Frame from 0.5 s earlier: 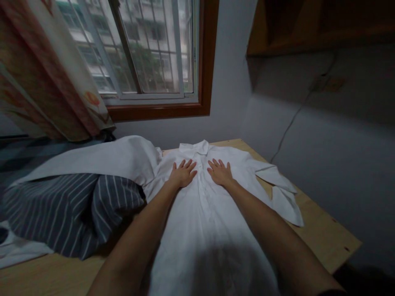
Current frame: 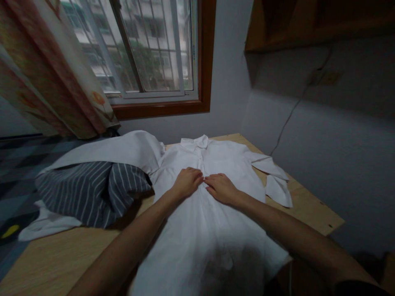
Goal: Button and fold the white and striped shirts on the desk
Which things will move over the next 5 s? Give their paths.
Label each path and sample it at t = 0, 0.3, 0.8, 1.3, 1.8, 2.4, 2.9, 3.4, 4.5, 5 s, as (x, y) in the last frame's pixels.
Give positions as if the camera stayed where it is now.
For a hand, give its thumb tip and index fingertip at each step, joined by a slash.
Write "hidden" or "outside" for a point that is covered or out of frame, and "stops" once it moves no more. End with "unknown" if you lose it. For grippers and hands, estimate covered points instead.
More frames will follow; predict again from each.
white long-sleeved button-up shirt: (207, 196) (207, 198) (207, 198) (210, 197) (211, 196) (211, 196) (211, 197) (210, 197) (210, 198) (206, 187)
left hand: (202, 177)/(202, 175) (201, 189)/(202, 180) (202, 181)/(203, 180) (203, 178)/(202, 180) (205, 177)/(204, 181) (204, 178)/(204, 182) (204, 179)/(205, 183) (203, 179)/(205, 183) (200, 180)/(201, 173) (196, 171)/(195, 164)
right hand: (207, 188)/(205, 185) (205, 183)/(209, 183) (206, 179)/(207, 177) (211, 174)/(209, 177) (209, 176)/(209, 177) (210, 179)/(208, 178) (208, 181)/(208, 179) (208, 180)/(207, 180) (214, 178)/(213, 172) (208, 170)/(211, 165)

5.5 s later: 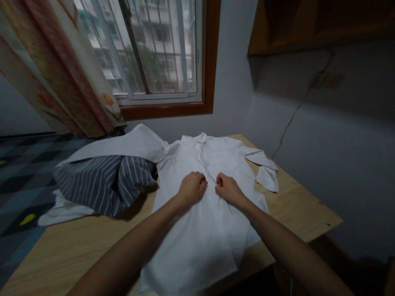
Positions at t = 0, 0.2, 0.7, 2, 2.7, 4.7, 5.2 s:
left hand: (205, 182)/(204, 182) (207, 189)/(206, 188) (207, 184)/(207, 189) (208, 183)/(209, 186) (208, 183)/(209, 186) (180, 206)/(188, 204) (185, 210)/(192, 204)
right hand: (218, 187)/(216, 184) (218, 189)/(217, 188) (211, 186)/(212, 185) (211, 185)/(210, 187) (212, 182)/(213, 184) (260, 197)/(253, 195) (316, 218)/(311, 215)

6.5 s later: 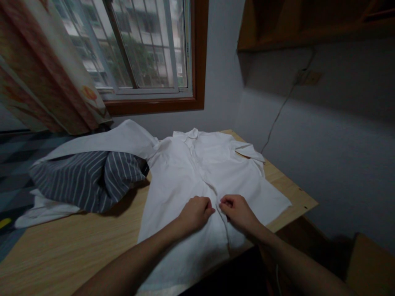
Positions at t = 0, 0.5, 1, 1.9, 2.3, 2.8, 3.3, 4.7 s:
left hand: (213, 209)/(209, 213) (209, 205)/(210, 209) (210, 207)/(210, 212) (211, 209)/(209, 210) (210, 207)/(208, 213) (209, 206)/(211, 208) (212, 210)/(213, 208) (186, 167)/(192, 170)
right hand: (221, 205)/(219, 210) (220, 211)/(216, 210) (215, 209)/(212, 212) (217, 211)/(214, 220) (217, 209)/(215, 219) (215, 207)/(217, 212) (214, 206)/(218, 212) (219, 170)/(216, 168)

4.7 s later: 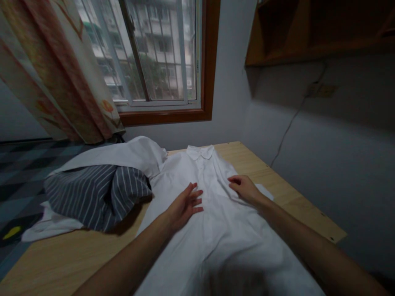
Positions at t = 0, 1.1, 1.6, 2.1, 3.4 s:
white long-sleeved button-up shirt: (213, 206) (253, 219) (290, 235) (210, 185) (220, 188)
left hand: (194, 183)/(200, 185) (244, 219)/(260, 196) (238, 259)/(245, 248) (167, 165)/(166, 158) unknown

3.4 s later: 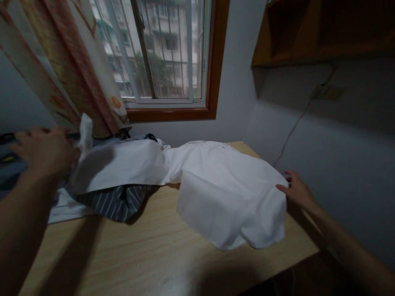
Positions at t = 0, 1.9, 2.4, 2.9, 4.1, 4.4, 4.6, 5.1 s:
white long-sleeved button-up shirt: (222, 185) (199, 172) (213, 199) (222, 193) (208, 190) (203, 189) (205, 190) (206, 188)
right hand: (277, 182)/(282, 174) (305, 186)/(296, 188) (262, 174)/(268, 169) unknown

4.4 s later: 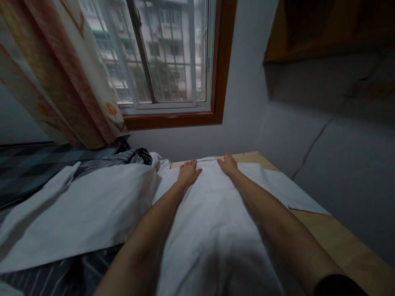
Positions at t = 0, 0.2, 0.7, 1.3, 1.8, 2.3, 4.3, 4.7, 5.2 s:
white long-sleeved button-up shirt: (211, 218) (214, 219) (215, 217) (218, 217) (213, 217) (215, 218) (225, 235) (233, 271) (234, 257)
left hand: (201, 168)/(198, 161) (198, 168)/(196, 169) (196, 163)/(196, 164) (194, 163)/(193, 163) (209, 174)/(201, 164) (207, 173)/(202, 164) unknown
right hand: (219, 159)/(222, 155) (222, 163)/(220, 163) (223, 162)/(222, 162) (225, 167)/(222, 167) (224, 167)/(220, 162) (219, 168)/(219, 160) (249, 201)/(248, 188) (250, 208)/(243, 198) (282, 273)/(264, 242)

